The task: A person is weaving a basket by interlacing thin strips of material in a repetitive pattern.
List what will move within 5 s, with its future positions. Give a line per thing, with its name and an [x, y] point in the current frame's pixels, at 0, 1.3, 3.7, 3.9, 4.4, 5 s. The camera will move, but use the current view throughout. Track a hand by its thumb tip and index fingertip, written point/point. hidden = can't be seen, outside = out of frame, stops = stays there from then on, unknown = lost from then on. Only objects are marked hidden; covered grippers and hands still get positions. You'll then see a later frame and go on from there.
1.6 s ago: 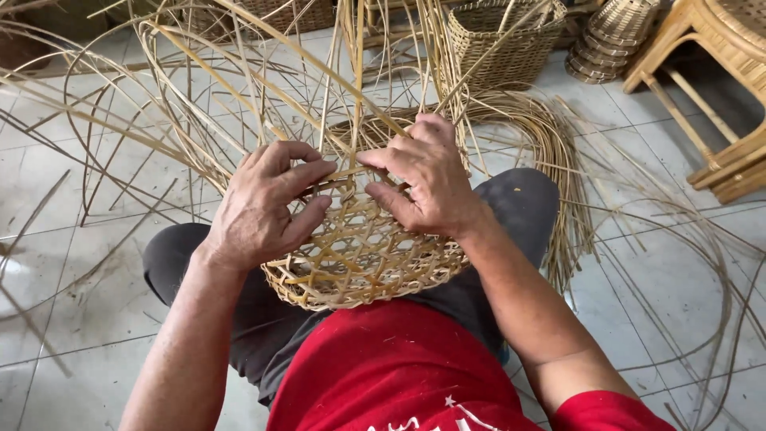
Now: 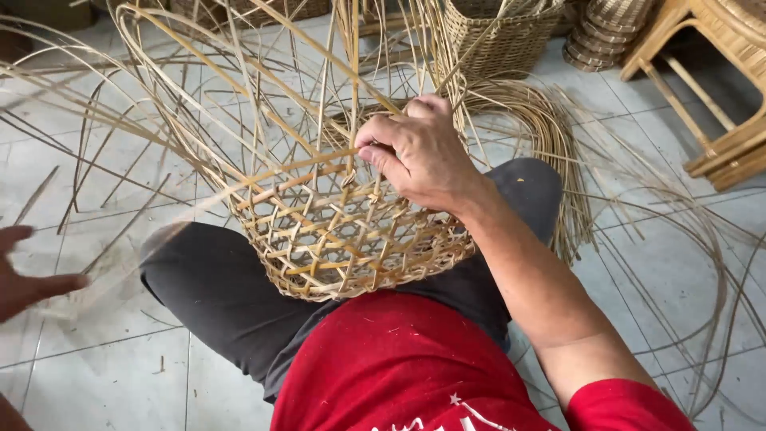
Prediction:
partly woven open-lattice rattan basket: [353, 227] [364, 220] [353, 208] [362, 210] [365, 208] [358, 212]
right hand: [358, 151]/[361, 148] [361, 141]/[357, 140] [351, 129]/[357, 133] [351, 134]/[354, 128] [396, 123]/[382, 125] [388, 152]/[365, 130]

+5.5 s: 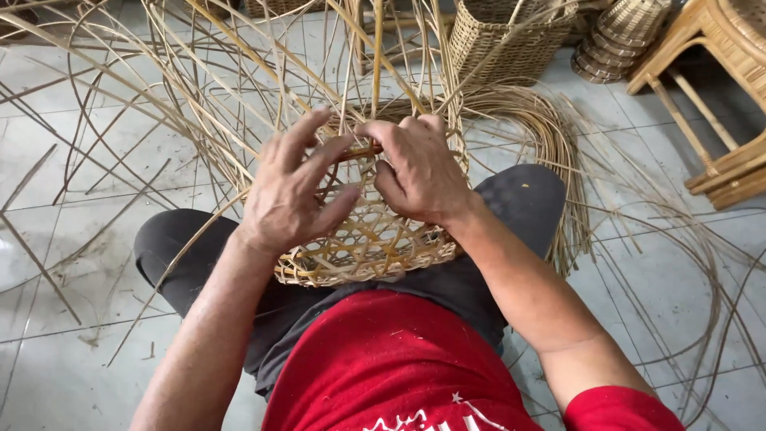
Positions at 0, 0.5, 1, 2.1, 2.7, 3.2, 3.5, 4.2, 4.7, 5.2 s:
partly woven open-lattice rattan basket: [365, 218] [363, 219] [375, 220] [365, 215] [362, 213] [380, 246] [369, 231] [380, 223] [378, 223] [373, 225]
left hand: [352, 180]/[347, 136] [345, 156]/[334, 161] [380, 187]/[346, 161] [329, 160]/[302, 165] [335, 158]/[306, 167] [351, 210]/[325, 207] [365, 187]/[335, 188] [367, 179]/[338, 179] [364, 177]/[332, 183] [366, 178]/[335, 185]
right hand: [382, 166]/[364, 131] [396, 160]/[392, 148] [399, 146]/[393, 139] [405, 136]/[377, 138] [421, 241]/[435, 178] [441, 274]/[462, 220] [443, 242]/[451, 190] [425, 133]/[439, 78] [434, 85]/[396, 93] [419, 158]/[392, 146]

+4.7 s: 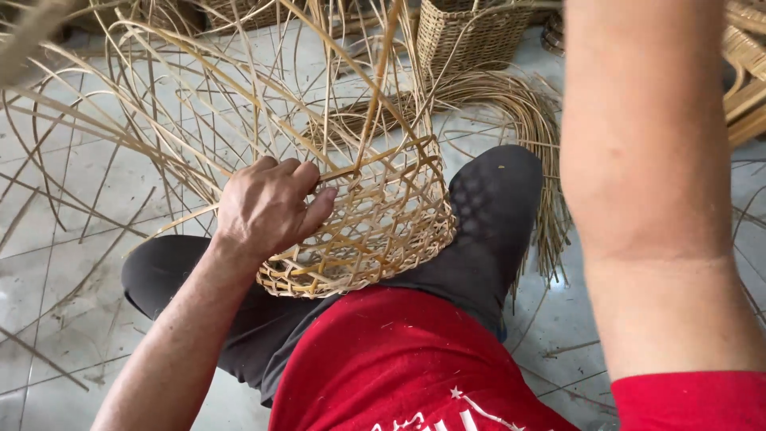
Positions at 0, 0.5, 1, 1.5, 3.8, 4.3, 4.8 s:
right hand: [376, 90]/[343, 102] [382, 160]/[354, 152] [341, 156]/[349, 146] [377, 133]/[347, 127] unknown

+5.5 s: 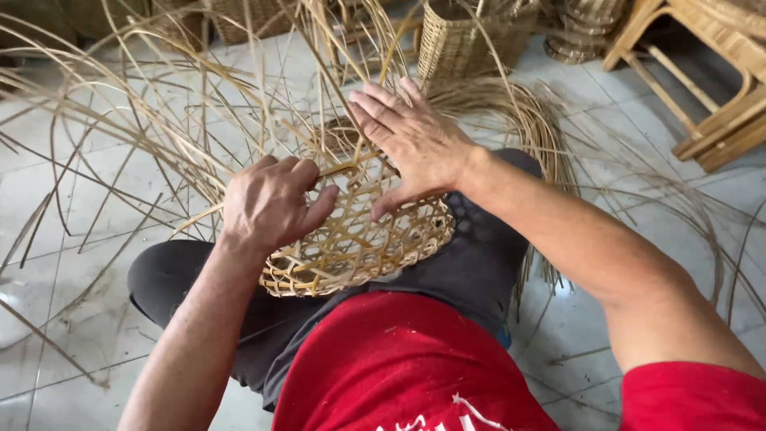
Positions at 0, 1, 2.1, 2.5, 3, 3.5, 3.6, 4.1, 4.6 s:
partly woven open-lattice rattan basket: [353, 227] [357, 226] [346, 228] [344, 215] [359, 225] [363, 234] [362, 234] [359, 230] [354, 228]
left hand: [335, 185]/[305, 184] [343, 187]/[310, 195] [328, 186]/[300, 182] [291, 182]/[261, 187] [324, 194]/[294, 200] [320, 211]/[290, 213] [316, 210]/[286, 212] [312, 202]/[281, 204] [312, 198]/[282, 202]
right hand: [373, 219]/[349, 106] [365, 205]/[354, 119] [348, 183]/[305, 144] [413, 108]/[383, 79] [437, 153]/[427, 132] [443, 163]/[438, 136] stops

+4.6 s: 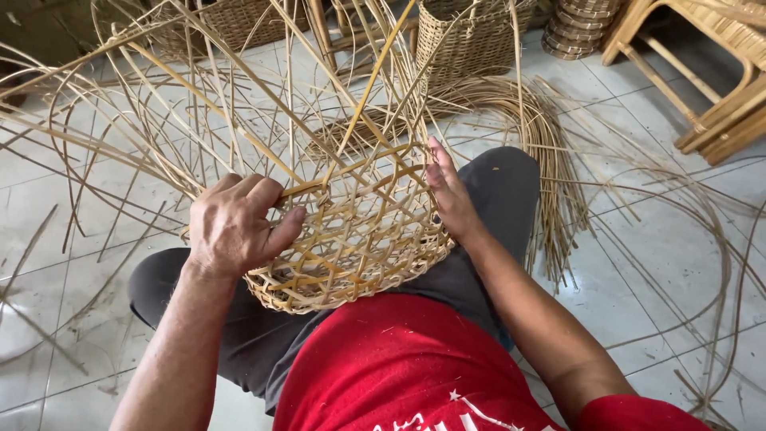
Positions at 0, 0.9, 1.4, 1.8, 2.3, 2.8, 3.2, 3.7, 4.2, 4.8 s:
partly woven open-lattice rattan basket: [347, 233] [342, 235] [327, 240] [326, 243] [333, 238] [329, 240] [332, 239] [327, 235] [325, 226] [343, 224]
left hand: [305, 205]/[276, 210] [319, 206]/[288, 212] [313, 204]/[291, 200] [316, 204]/[292, 199] [292, 201]/[290, 190] [279, 202]/[268, 205] [296, 199]/[283, 194] [298, 218]/[262, 188] [271, 210]/[247, 184] [279, 210]/[254, 187]
right hand: [431, 165]/[432, 137] [426, 163]/[421, 143] [322, 200]/[277, 169] [331, 200]/[295, 170] [333, 196]/[309, 175] [335, 201]/[307, 172] [339, 197]/[316, 174] [321, 192]/[263, 165] [394, 149]/[404, 107] [414, 158]/[414, 125]

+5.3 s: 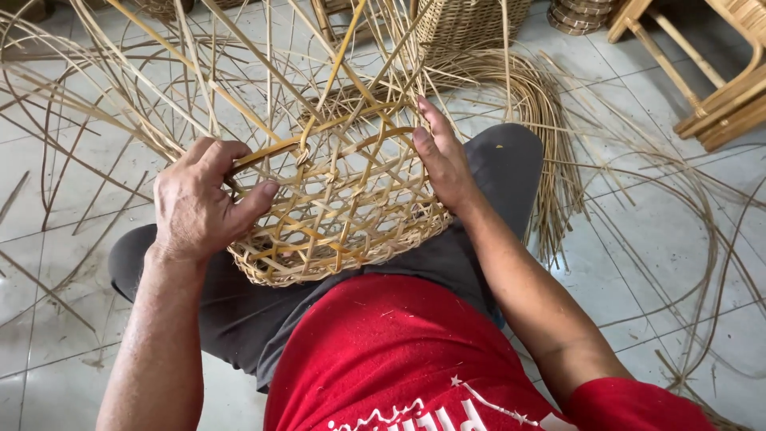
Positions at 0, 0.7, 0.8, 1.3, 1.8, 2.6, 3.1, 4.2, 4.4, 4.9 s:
partly woven open-lattice rattan basket: [339, 201] [314, 219] [311, 221] [309, 226] [311, 229] [316, 227] [315, 229] [325, 228] [328, 223] [338, 219]
left hand: [273, 182]/[246, 155] [280, 187]/[255, 165] [281, 188]/[256, 163] [241, 204]/[230, 173] [213, 225]/[210, 242] [202, 260]/[196, 266] [174, 170]/[134, 174] [175, 233]/[152, 238] [148, 150]/[113, 150] [244, 223]/[249, 230]
right hand: [420, 130]/[419, 95] [282, 209]/[245, 146] [279, 209]/[233, 137] [293, 201]/[276, 141] [296, 207]/[286, 159] [299, 216]/[296, 168] [298, 230]/[279, 153] [291, 207]/[291, 164] [318, 177]/[290, 157] [308, 160]/[285, 156]

